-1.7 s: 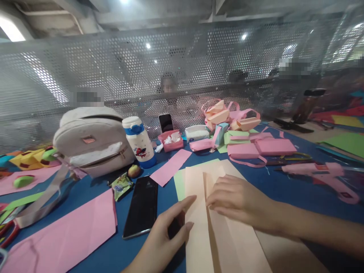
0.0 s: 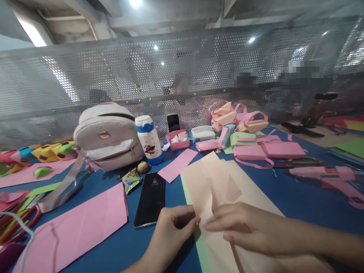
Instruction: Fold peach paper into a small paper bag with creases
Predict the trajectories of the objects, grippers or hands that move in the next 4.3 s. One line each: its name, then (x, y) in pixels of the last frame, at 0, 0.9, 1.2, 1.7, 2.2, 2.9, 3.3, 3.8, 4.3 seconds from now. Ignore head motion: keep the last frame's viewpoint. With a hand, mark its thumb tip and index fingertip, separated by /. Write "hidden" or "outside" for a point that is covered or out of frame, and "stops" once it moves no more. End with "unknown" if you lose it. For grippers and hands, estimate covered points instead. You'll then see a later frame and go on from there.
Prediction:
creased peach paper sheet: (222, 215) (220, 210) (220, 210) (219, 212) (218, 208) (214, 207) (214, 209) (215, 212) (218, 213)
left hand: (204, 217)/(209, 219) (202, 207)/(203, 194) (199, 205)/(198, 188) (200, 218)/(185, 178) (196, 209)/(192, 186) (196, 212)/(196, 195) (194, 208)/(196, 193) (197, 208)/(201, 195) (199, 211)/(203, 195)
right hand: (222, 239)/(201, 237) (230, 239)/(217, 251) (237, 250)/(211, 236) (229, 252)/(201, 244) (228, 172)/(230, 160) (228, 186)/(220, 180) (229, 198)/(227, 197) (229, 204)/(220, 191) (229, 201)/(229, 199)

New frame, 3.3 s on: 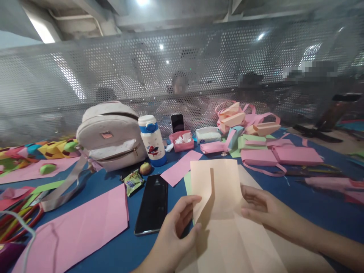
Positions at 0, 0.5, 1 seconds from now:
left hand: (200, 220)/(202, 201) (203, 220)/(207, 204) (205, 223)/(209, 205)
right hand: (238, 210)/(235, 208) (238, 216)/(227, 199) (238, 212)/(238, 210)

